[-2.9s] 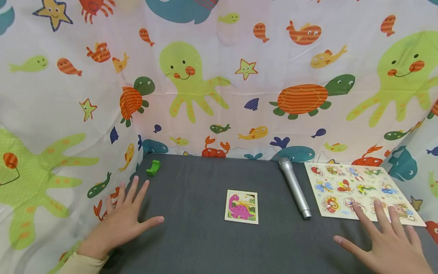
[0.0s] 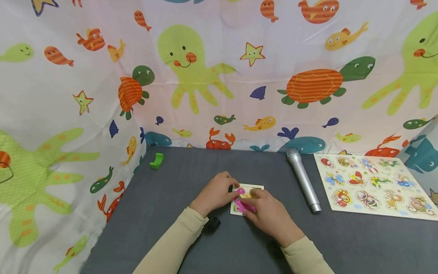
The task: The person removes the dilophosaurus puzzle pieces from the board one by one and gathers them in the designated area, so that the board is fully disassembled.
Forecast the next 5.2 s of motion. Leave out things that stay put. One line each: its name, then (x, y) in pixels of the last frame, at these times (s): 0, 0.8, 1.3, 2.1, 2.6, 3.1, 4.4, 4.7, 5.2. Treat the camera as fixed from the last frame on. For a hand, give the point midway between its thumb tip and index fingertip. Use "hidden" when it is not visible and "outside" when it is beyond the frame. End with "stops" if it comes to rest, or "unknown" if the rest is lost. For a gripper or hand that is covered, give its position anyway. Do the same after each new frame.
pink dinosaur head puzzle piece: (240, 191) (240, 191) (240, 191) (240, 191) (240, 191) (240, 191) (240, 190) (240, 191) (201, 183)
left hand: (241, 190) (241, 191) (241, 191) (240, 190) (240, 191) (240, 191) (240, 188) (241, 185) (202, 178)

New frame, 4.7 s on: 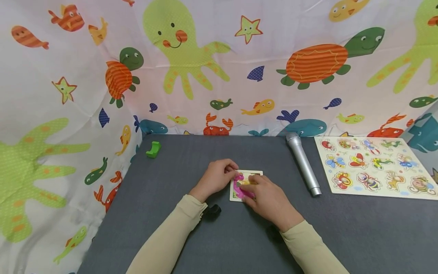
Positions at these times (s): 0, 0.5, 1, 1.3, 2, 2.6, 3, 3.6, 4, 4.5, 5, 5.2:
pink dinosaur head puzzle piece: (239, 177) (199, 170) (181, 171) stops
cream sky puzzle piece: (246, 177) (246, 177) (246, 177) (246, 177) (246, 177) (246, 177) (246, 177) (246, 177) (247, 177) (247, 177) (244, 175) (226, 172)
left hand: (240, 171) (200, 166) (182, 165) (181, 166) (183, 164) (239, 173) (243, 176) (243, 176) (243, 176) (245, 174) (241, 172) (223, 169)

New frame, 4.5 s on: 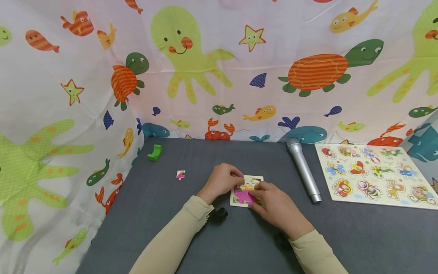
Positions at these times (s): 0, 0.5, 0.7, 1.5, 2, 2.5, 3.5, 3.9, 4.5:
cream sky puzzle piece: (248, 182) (244, 180) (226, 176) (195, 173) stops
left hand: (246, 179) (241, 176) (224, 173) (192, 171) (193, 171) (204, 169) (254, 184) stops

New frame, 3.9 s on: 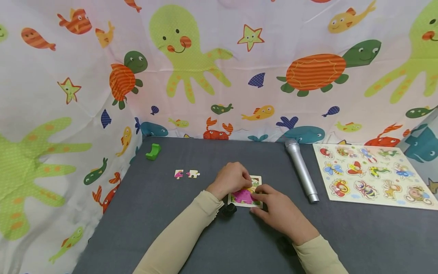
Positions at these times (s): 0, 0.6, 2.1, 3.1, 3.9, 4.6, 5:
green leafy corner puzzle piece: (255, 182) (255, 182) (206, 175) stops
left hand: (253, 183) (254, 185) (207, 176) (238, 188) (237, 187) (237, 183) (235, 180)

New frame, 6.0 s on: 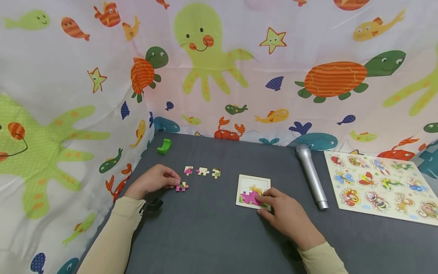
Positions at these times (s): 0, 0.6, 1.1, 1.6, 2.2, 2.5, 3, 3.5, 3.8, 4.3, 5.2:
pink and yellow cross-shaped puzzle piece: (254, 192) (254, 192) (254, 192) (254, 192) (254, 192) (254, 193) (254, 193) (254, 192) (253, 191) (247, 187) (199, 186)
left hand: (183, 181) (184, 181) (185, 179) (212, 183) (255, 188) (256, 189) (256, 186) (256, 184) (257, 184) (249, 179) (202, 179)

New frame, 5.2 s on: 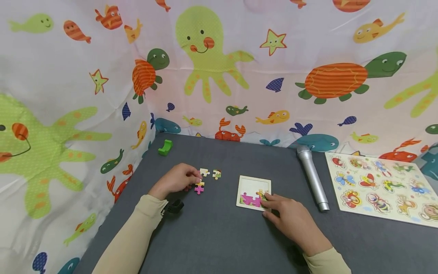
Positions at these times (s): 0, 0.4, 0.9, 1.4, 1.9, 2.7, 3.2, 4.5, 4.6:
yellow and green edge puzzle piece: (261, 194) (261, 194) (261, 194) (261, 194) (261, 194) (264, 196) (264, 195) (214, 187) (214, 187)
left hand: (203, 180) (203, 180) (204, 178) (243, 185) (262, 189) (263, 189) (264, 189) (216, 183) (215, 183)

